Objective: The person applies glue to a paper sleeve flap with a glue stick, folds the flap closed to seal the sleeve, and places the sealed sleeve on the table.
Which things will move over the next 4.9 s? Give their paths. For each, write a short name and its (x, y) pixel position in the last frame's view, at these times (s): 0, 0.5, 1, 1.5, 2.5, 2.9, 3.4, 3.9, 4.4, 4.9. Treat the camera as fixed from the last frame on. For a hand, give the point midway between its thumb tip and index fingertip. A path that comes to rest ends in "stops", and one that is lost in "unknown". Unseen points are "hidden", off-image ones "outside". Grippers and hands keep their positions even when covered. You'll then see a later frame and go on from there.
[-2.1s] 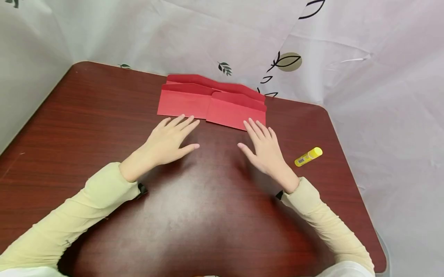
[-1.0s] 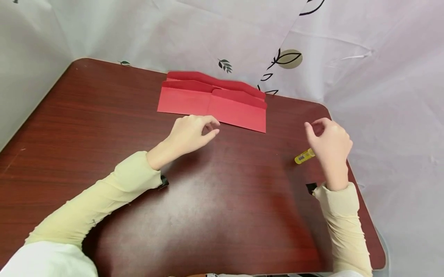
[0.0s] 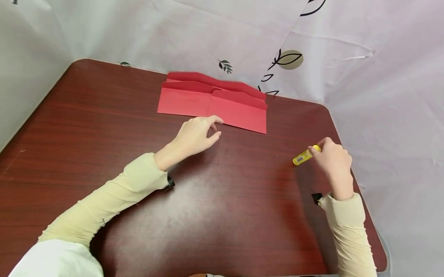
yellow glue stick: (305, 156) (288, 140) (250, 130) (232, 134) (224, 135) (224, 137) (225, 141) (225, 144) stops
yellow glue stick cap: (316, 149) (302, 135) (266, 126) (248, 129) (241, 133) (240, 135) (242, 139) (243, 143) (245, 143) (245, 147)
left hand: (218, 128) (223, 131) (235, 132) (233, 135) (225, 137) (225, 140) (226, 145) (226, 148) (228, 145) (228, 152)
right hand: (314, 148) (299, 134) (262, 124) (245, 127) (235, 133) (235, 135) (236, 139) (237, 144) (235, 144) (236, 148)

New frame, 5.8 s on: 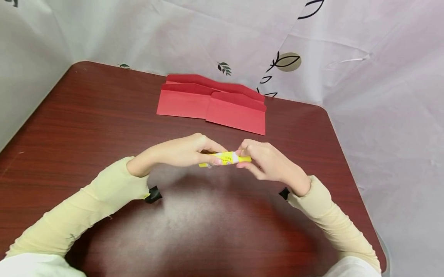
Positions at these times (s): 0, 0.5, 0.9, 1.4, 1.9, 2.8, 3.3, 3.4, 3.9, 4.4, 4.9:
yellow glue stick: (220, 159) (220, 154) (220, 154) (220, 156) (219, 155) (220, 149) (229, 143) (230, 140) (230, 134) (230, 132) (230, 137)
yellow glue stick cap: (245, 159) (242, 151) (244, 154) (249, 149) (269, 145) (287, 163) stops
left hand: (223, 164) (222, 157) (221, 158) (218, 159) (219, 160) (222, 152) (229, 145) (229, 143) (227, 135) (228, 133) (227, 138)
right hand: (236, 163) (235, 154) (237, 157) (242, 153) (263, 147) (285, 162) (241, 149) (236, 149) (237, 144) (233, 146) (234, 149)

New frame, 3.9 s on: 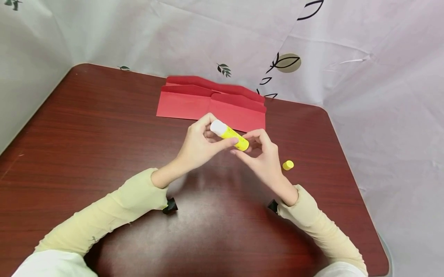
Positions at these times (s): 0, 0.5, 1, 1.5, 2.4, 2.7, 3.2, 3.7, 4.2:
yellow glue stick: (230, 135) (229, 133) (229, 138) (228, 139) (229, 137) (229, 136) (237, 129) (249, 125) (244, 141)
left hand: (226, 137) (227, 134) (227, 139) (227, 139) (228, 136) (228, 137) (232, 130) (219, 105) (219, 96)
right hand: (236, 146) (233, 147) (234, 150) (235, 152) (237, 153) (234, 144) (243, 140) (258, 135) (253, 146)

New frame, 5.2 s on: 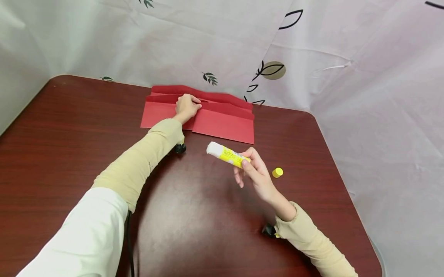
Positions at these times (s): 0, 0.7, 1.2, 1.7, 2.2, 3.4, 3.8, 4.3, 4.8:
yellow glue stick: (228, 155) (227, 154) (230, 156) (237, 160) (244, 160) (252, 154) (246, 153) (231, 146) (222, 140)
red paper sleeve: (224, 122) (223, 120) (214, 124) (205, 148) (198, 167) (201, 174) (200, 174) (203, 166) (203, 165)
left hand: (197, 102) (194, 97) (183, 99) (173, 122) (164, 141) (180, 180) (183, 196) (184, 185) (181, 181)
right hand: (237, 161) (236, 159) (239, 160) (245, 160) (251, 160) (254, 150) (247, 149) (233, 139) (220, 135)

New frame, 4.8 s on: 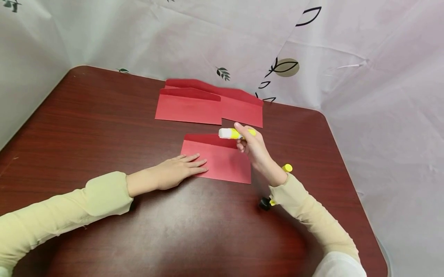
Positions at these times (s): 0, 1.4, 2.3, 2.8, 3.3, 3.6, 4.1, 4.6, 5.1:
yellow glue stick: (237, 134) (186, 135) (199, 137) (214, 140) (232, 143) (241, 145) (251, 148) (248, 145) (230, 141)
right hand: (235, 129) (177, 134) (193, 136) (207, 138) (225, 141) (236, 143) (245, 146) (242, 144) (223, 140)

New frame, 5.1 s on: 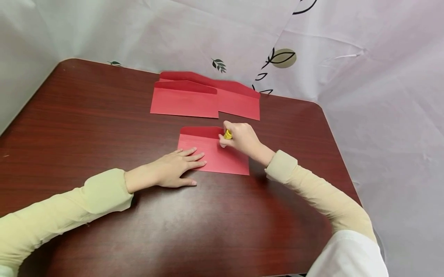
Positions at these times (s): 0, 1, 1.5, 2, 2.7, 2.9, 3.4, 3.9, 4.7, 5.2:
yellow glue stick: (228, 135) (185, 131) (180, 130) (184, 128) (204, 132) (213, 133) (230, 135) (243, 136) stops
right hand: (221, 134) (176, 130) (172, 129) (177, 126) (198, 130) (206, 131) (223, 134) (238, 137) (243, 137) (239, 138)

